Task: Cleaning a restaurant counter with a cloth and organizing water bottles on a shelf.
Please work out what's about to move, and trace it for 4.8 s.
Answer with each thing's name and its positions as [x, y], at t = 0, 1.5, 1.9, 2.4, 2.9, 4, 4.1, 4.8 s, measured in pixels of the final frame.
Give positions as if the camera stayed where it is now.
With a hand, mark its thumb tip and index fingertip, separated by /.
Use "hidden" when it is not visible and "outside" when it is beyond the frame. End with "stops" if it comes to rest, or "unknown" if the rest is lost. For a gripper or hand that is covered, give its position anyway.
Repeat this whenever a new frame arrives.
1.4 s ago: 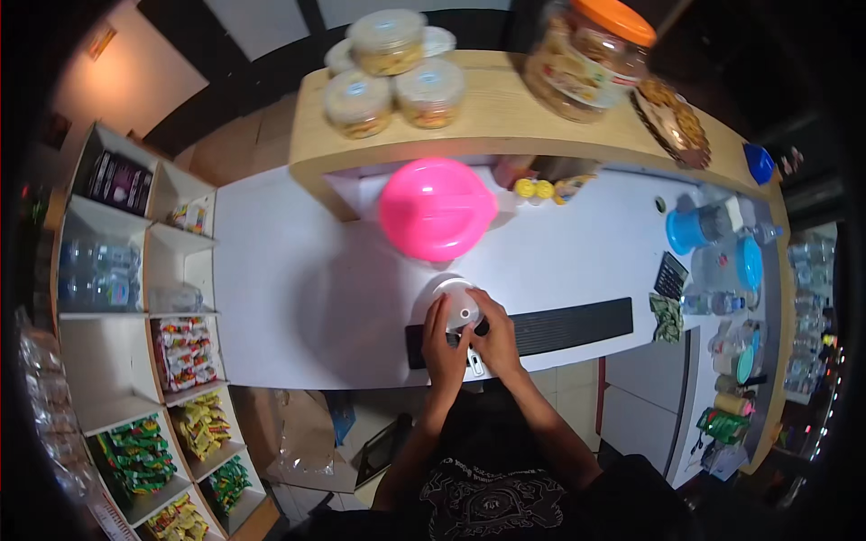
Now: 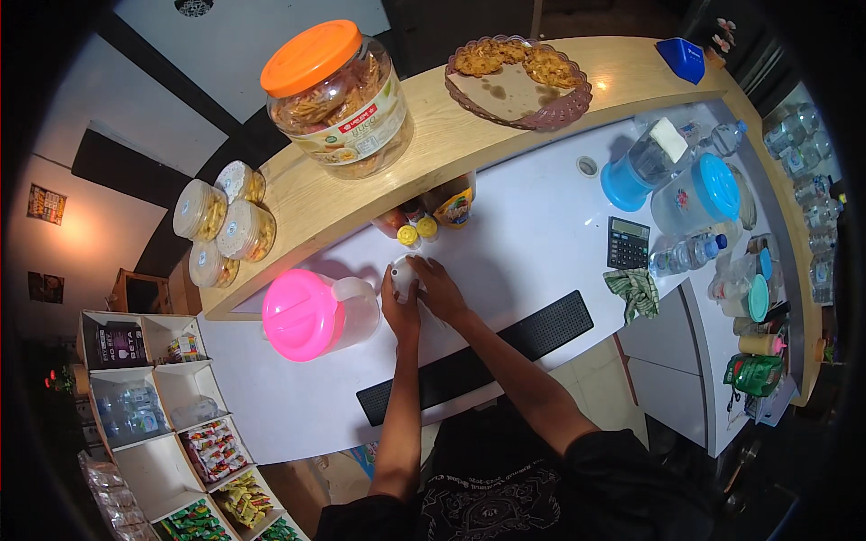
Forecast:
clear jug with blue base and white top: [643, 166] [643, 166] [643, 166] [643, 166] [643, 166] [637, 171] [639, 171] [551, 225]
left hand: [415, 281]/[390, 264] [459, 370]/[445, 355] [455, 372]/[443, 358] [565, 293]/[557, 280] [618, 189]/[605, 172] [615, 158]/[607, 159] [615, 159]/[607, 160] [528, 249]/[506, 243]
right hand: [416, 289]/[410, 256] [599, 342]/[597, 340] [614, 337]/[611, 332] [655, 283]/[653, 274] [669, 189]/[656, 184] [651, 188]/[636, 187] [651, 189]/[636, 188] [584, 220]/[559, 214]

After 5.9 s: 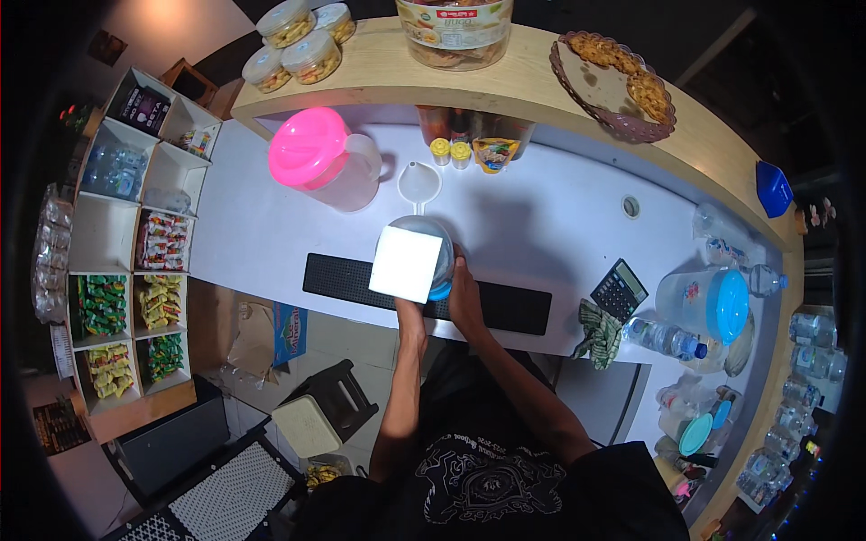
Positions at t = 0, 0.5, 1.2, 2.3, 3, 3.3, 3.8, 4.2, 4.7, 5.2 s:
clear jug with blue base and white top: [414, 260] [413, 277] [408, 272] stops
small water bottle with light blue cap: [656, 337] [656, 337] [656, 337] [655, 335] [657, 352] [662, 391] [660, 448] [663, 452] [666, 448] [667, 438]
small water bottle with dark blue cap: [686, 346] [686, 346] [686, 346] [680, 347] [683, 364] [675, 405] [658, 462] [652, 467] [658, 462] [658, 462]
left hand: [399, 270]/[400, 262] [403, 287]/[404, 280] [470, 308]/[475, 301] [641, 351]/[650, 321] [639, 362]/[649, 337] [635, 394]/[658, 372] [638, 450]/[663, 436] [642, 450]/[662, 438] [640, 446]/[664, 425] [677, 278]/[672, 266]
right hand: [461, 258]/[452, 244] [461, 271]/[453, 253] [549, 282]/[532, 277] [641, 342]/[664, 340] [646, 354]/[665, 354] [641, 396]/[657, 399] [630, 449]/[641, 461] [631, 448]/[641, 463] [627, 453]/[623, 459] [685, 361]/[696, 362]

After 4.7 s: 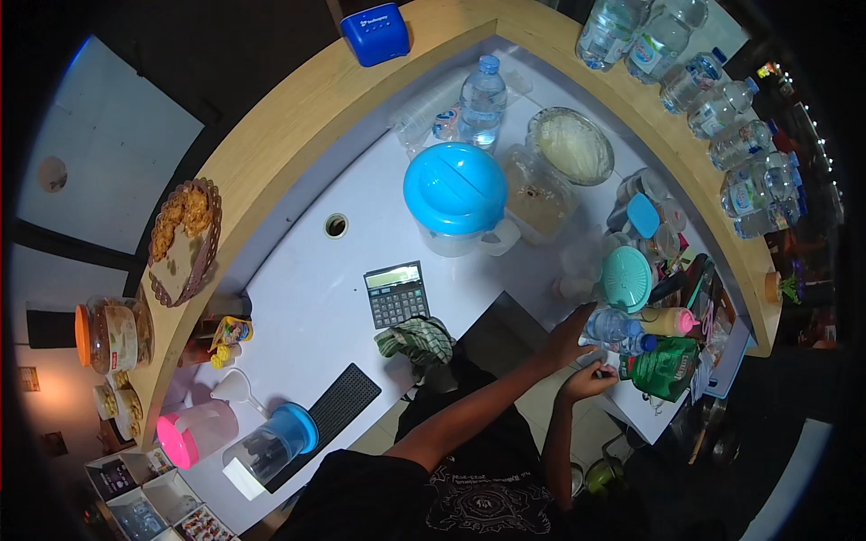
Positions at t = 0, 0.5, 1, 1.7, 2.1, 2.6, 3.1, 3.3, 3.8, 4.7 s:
clear pitcher with blue lid: [456, 197] [456, 197] [464, 197] [385, 222] [288, 301] [239, 368] [236, 374] stops
left hand: [593, 346]/[593, 305] [400, 237]/[399, 224] [430, 184]/[423, 170] [364, 230]/[340, 200] [270, 329]/[247, 304] [233, 388]/[216, 378] [231, 395]/[216, 386] [227, 398]/[221, 393] [322, 396]/[314, 379] [497, 193]/[483, 186]
right hand: [598, 355]/[602, 361] [515, 262]/[531, 245] [503, 240]/[514, 229] [450, 270]/[449, 254] [374, 318]/[364, 296] [293, 363]/[289, 350] [288, 367]/[282, 355] [288, 368]/[280, 352] [384, 311]/[388, 301] [550, 232]/[559, 227]

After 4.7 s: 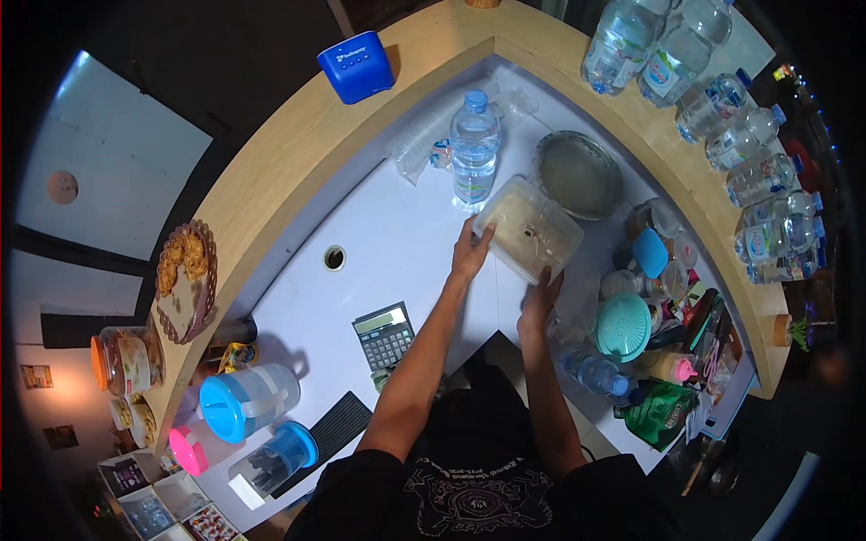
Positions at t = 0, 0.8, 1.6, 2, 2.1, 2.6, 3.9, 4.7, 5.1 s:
rectangular clear food container: [528, 230] [547, 248] [542, 254] stops
green checkered cloth: [403, 382] [403, 382] [414, 388] [384, 383] [382, 383] [376, 388] [376, 388] [410, 315] [432, 214]
black calculator: [386, 341] [386, 341] [386, 341] [386, 341] [383, 339] [390, 327] [550, 246] stops
left hand: [494, 224]/[481, 213] [514, 249]/[503, 234] [407, 388]/[401, 379] [362, 388]/[355, 385] [356, 382]/[347, 378] [382, 337]/[369, 336] [446, 300]/[435, 286] [364, 414]/[359, 401] [398, 465]/[382, 455]
right hand: [548, 266]/[559, 258] [571, 285]/[575, 288] [408, 390]/[408, 364] [393, 369]/[392, 347] [404, 341]/[406, 319] [414, 325]/[422, 311] [473, 296]/[481, 274] [402, 314]/[392, 303] [424, 206]/[419, 194]

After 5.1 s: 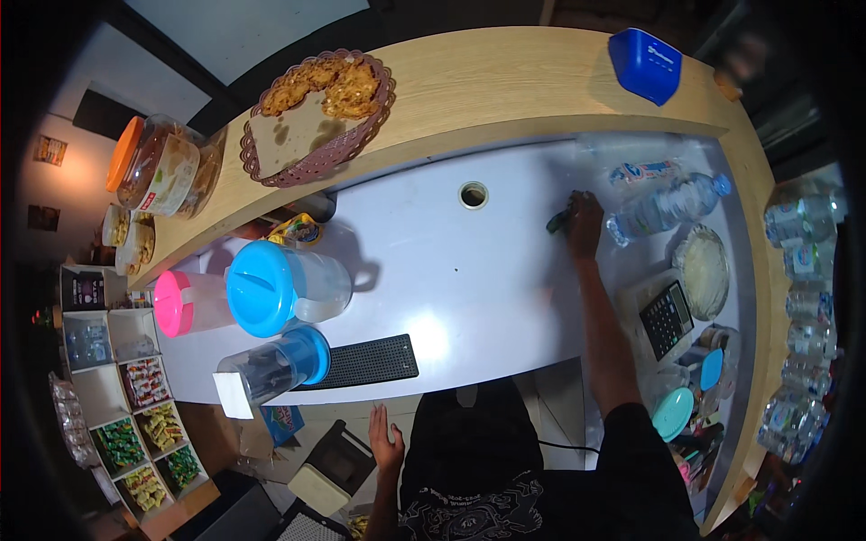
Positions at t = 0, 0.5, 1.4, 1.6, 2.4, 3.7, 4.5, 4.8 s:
green checkered cloth: [568, 216] [459, 178] [455, 259] [527, 229] [589, 251] [436, 374] [539, 194] [457, 176]
left hand: [394, 424]/[385, 406] [436, 472]/[426, 461] [416, 444]/[414, 437] [409, 439]/[407, 433] [411, 433]/[409, 426] [420, 475]/[421, 469] [418, 454]/[419, 450] [437, 464]/[437, 459]
right hand: [573, 206]/[575, 193] [448, 178]/[468, 153] [449, 272]/[444, 247] [521, 231]/[524, 207] [584, 252]/[596, 239] [429, 379]/[423, 365] [544, 209]/[548, 183] [459, 191]/[461, 164]

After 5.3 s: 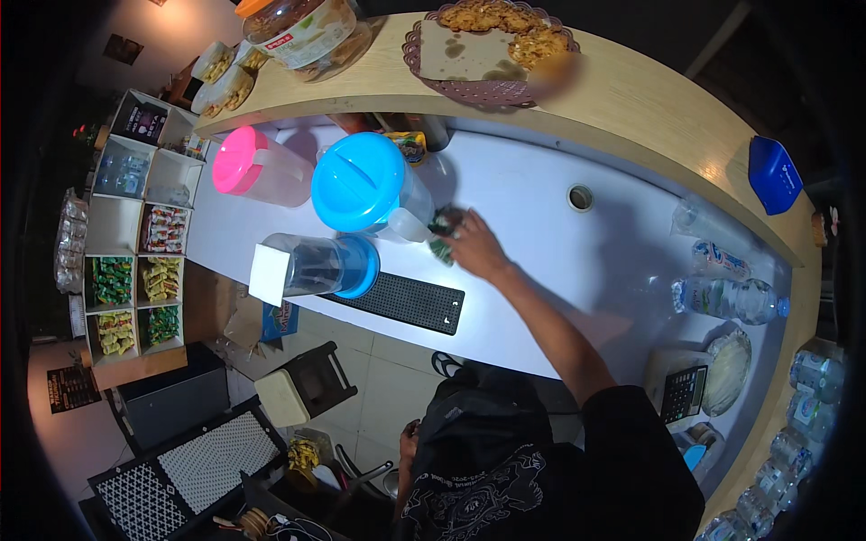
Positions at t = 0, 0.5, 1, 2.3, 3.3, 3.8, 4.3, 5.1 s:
green checkered cloth: [447, 231] [622, 243] [644, 199] [471, 330] [630, 289] [560, 180] [481, 153] [646, 254]
left hand: [419, 422]/[421, 418] [416, 414]/[418, 410] [408, 414]/[408, 410] [374, 392]/[377, 388] [380, 401]/[383, 397] [390, 381]/[392, 375] [382, 394]/[383, 388] [390, 362]/[393, 357]
right hand: [459, 249]/[440, 231] [612, 252]/[620, 230] [642, 216]/[646, 193] [476, 341]/[471, 324] [627, 293]/[642, 278] [538, 188]/[554, 168] [477, 164]/[469, 152] [650, 257]/[660, 247]

